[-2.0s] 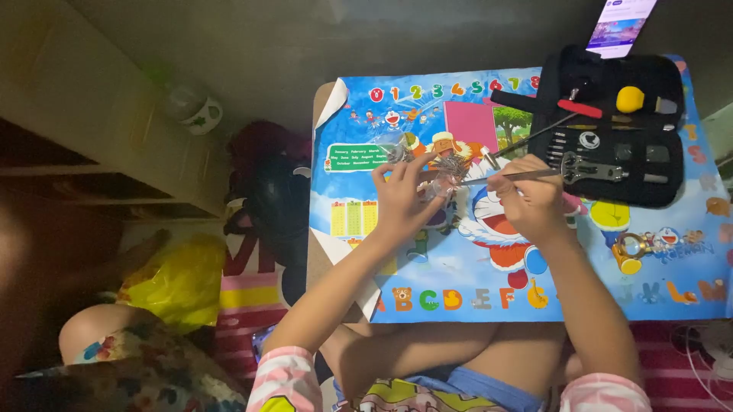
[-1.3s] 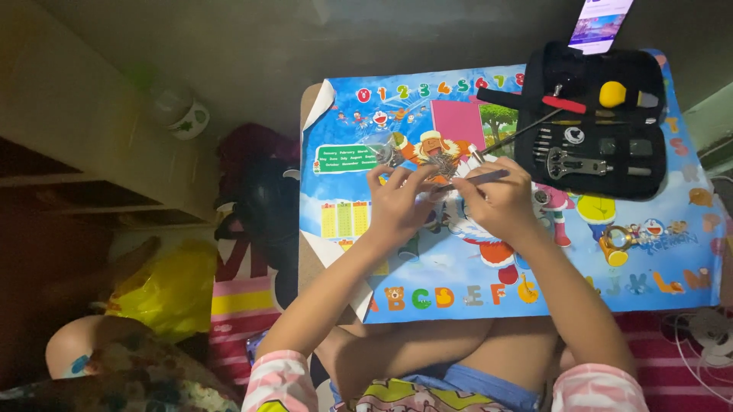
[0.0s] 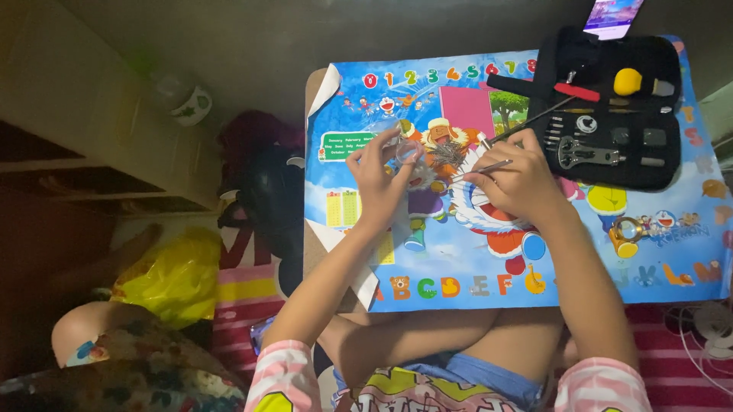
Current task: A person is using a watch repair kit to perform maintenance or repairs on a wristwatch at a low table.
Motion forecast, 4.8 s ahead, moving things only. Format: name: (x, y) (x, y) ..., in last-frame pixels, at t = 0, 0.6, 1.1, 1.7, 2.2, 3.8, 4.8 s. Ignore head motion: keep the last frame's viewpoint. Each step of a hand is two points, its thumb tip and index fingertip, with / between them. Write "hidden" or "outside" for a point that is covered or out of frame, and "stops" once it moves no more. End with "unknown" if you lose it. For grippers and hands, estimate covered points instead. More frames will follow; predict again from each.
metal tweezers: (482, 171) (477, 184) (500, 172) (475, 193) (515, 175) hidden outside
small clear plastic container: (405, 153) (407, 156) (426, 169) (416, 165) (421, 166) (449, 176) (432, 160)
left hand: (417, 154)/(399, 132) (420, 155)/(400, 133) (442, 173)/(418, 139) (430, 170)/(415, 134) (438, 168)/(422, 136) (457, 187)/(443, 128) (452, 168)/(423, 120)
right hand: (460, 175)/(479, 176) (454, 191)/(474, 195) (478, 174)/(489, 190) (450, 202)/(478, 208) (488, 171)/(483, 181) outside (25, 289)/(42, 298)

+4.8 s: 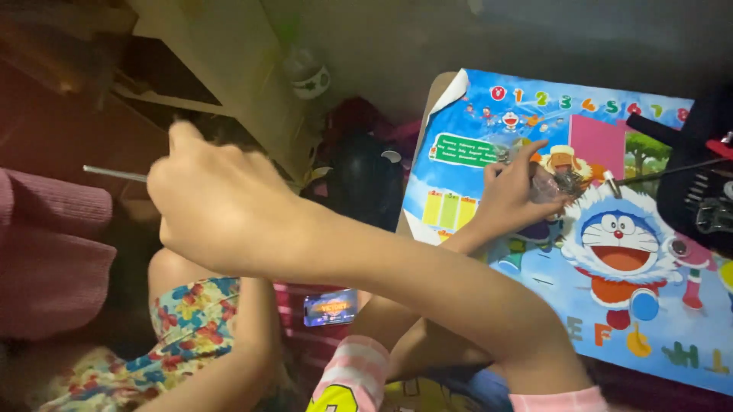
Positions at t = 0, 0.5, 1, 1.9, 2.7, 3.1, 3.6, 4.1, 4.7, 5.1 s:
metal tweezers: (147, 179) (302, 249) (439, 312) (601, 277) (581, 283) (576, 284) (639, 225) (585, 182) (626, 186) hidden
small clear plastic container: (546, 187) (542, 196) (540, 195) (507, 173) (509, 176) (513, 182) (529, 197) (532, 196) (538, 197) (534, 204)
left hand: (569, 200)/(547, 144) (569, 207)/(553, 147) (556, 201)/(551, 151) (534, 186)/(514, 147) (536, 183)/(518, 147) (541, 188)/(526, 148) (550, 209)/(550, 155) (553, 214)/(543, 151) (566, 221)/(554, 155) (552, 215)/(556, 161)
right hand: (189, 202)/(198, 214) (90, 186)/(76, 171) (452, 309)/(412, 299) (617, 289)/(553, 270) (570, 291)/(537, 254) (563, 289)/(536, 252) (635, 224)/(608, 180) (557, 182)/(553, 146) (611, 179)/(587, 165) (570, 229)/(545, 217)

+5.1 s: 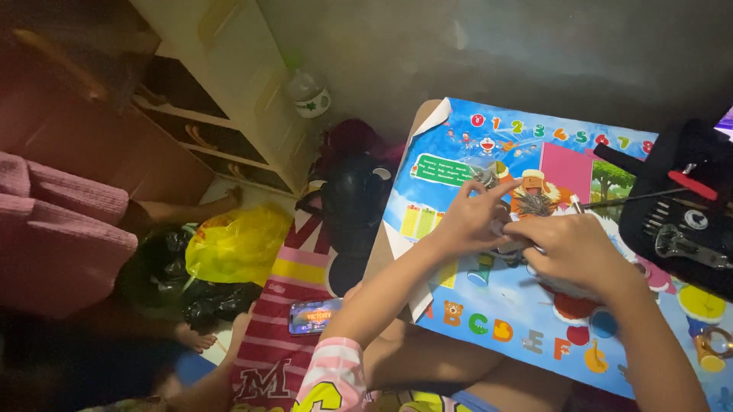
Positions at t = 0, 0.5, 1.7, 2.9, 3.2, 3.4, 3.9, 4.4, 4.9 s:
metal tweezers: hidden hidden (550, 244) (584, 208) (589, 218) (591, 219) (573, 215) (601, 212) (568, 220)
small clear plastic container: (500, 221) (505, 227) (502, 218) (513, 219) (511, 213) (499, 200) (502, 199) (506, 203) (509, 207)
left hand: (518, 233)/(519, 182) (518, 236)/(527, 189) (523, 244)/(526, 181) (524, 241)/(527, 199) (516, 232)/(518, 195) (510, 212)/(504, 178) (510, 215)/(504, 182) (514, 216)/(511, 180) (519, 223)/(518, 190)
right hand: (534, 246)/(513, 235) (542, 232)/(521, 230) (541, 223)/(536, 221) (572, 200)/(567, 212) (566, 213)/(594, 231) (570, 214)/(594, 236) (552, 209)/(568, 227) (579, 198)/(591, 223) (551, 208)/(569, 233)

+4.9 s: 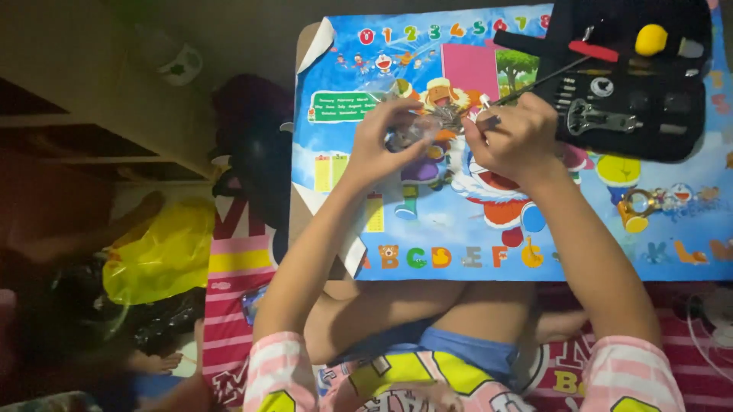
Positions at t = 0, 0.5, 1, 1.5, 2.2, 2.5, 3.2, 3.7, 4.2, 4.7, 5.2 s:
metal tweezers: (483, 126) (505, 135) (535, 152) (551, 203) (544, 199) (551, 198) (540, 239) (580, 262) (471, 158) (523, 186) (513, 209)
small clear plastic container: (419, 129) (414, 121) (421, 132) (406, 124) (405, 124) (412, 129) (419, 132) (423, 149) (417, 157) (416, 159) (418, 144)
left hand: (434, 144)/(423, 107) (419, 133)/(412, 102) (432, 144)/(422, 109) (414, 130)/(402, 100) (414, 131)/(403, 103) (422, 141)/(413, 109) (431, 142)/(423, 113) (437, 167)/(425, 116) (437, 171)/(427, 123) (426, 146)/(420, 123) (432, 148)/(417, 113)
right hand: (464, 118)/(488, 140) (480, 130)/(507, 155) (512, 153)/(540, 183) (536, 192)/(529, 231) (532, 190)/(518, 228) (543, 191)/(522, 231) (531, 227)/(531, 263) (568, 237)/(543, 268) (459, 143)/(466, 162) (517, 164)/(503, 197) (505, 200)/(510, 244)

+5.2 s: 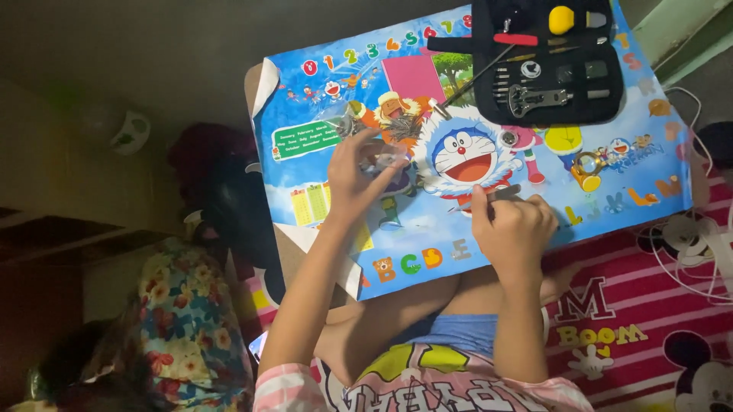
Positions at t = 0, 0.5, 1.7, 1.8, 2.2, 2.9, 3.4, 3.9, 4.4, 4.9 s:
metal tweezers: (490, 196) hidden (511, 207) (512, 207) (490, 210) (500, 221) (505, 219) (493, 226) (497, 234) (509, 231)
small clear plastic container: (389, 159) (383, 156) (373, 143) (377, 144) (376, 148) (375, 153) (374, 156) (371, 159) (372, 160) (391, 151)
left hand: (403, 159)/(381, 131) (402, 153)/(378, 126) (387, 148)/(365, 143) (390, 149)/(368, 133) (386, 158)/(369, 140) unknown
right hand: (481, 190)/(496, 228) (477, 188)/(490, 222) (504, 188)/(513, 232) (502, 190)/(512, 233) (479, 195)/(486, 224) (499, 208)/(490, 234) (502, 204)/(491, 231) (489, 213)/(486, 243) (495, 225)/(487, 248) (506, 221)/(499, 240)

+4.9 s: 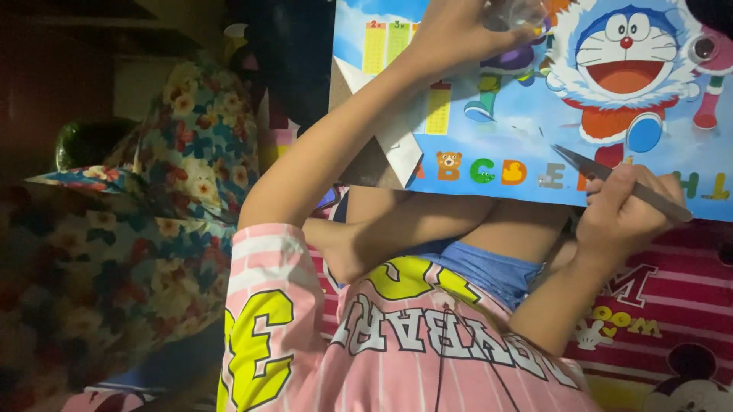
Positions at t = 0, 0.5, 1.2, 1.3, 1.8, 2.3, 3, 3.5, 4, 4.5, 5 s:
metal tweezers: (622, 182) (610, 176) (589, 170) (594, 171) (648, 118) (597, 38) (603, 23) (612, 58) (572, 153) (574, 156) (579, 157)
small clear plastic container: (525, 14) (516, 18) (506, 20) (516, 25) (513, 23) (512, 36) (516, 45) (513, 53) (511, 58) (501, 76) (502, 75)
left hand: (531, 33)/(532, 12) (524, 33)/outside (522, 41)/outside (517, 48)/outside (518, 50)/outside (523, 60)/outside (527, 75)/outside (526, 72)/(549, 1) (527, 83)/(554, 4) (520, 106)/(536, 81) (519, 105)/(551, 51)
right hand: (633, 168)/(596, 189) (622, 163)/(581, 184) (576, 161)/(577, 191) (577, 160)/(579, 193) (632, 94)/(616, 148) (565, 12)/(579, 87) (578, 8)/(568, 89) (600, 34)/(572, 104) (555, 137)/(558, 175) (565, 143)/(545, 174) (573, 142)/(555, 177)

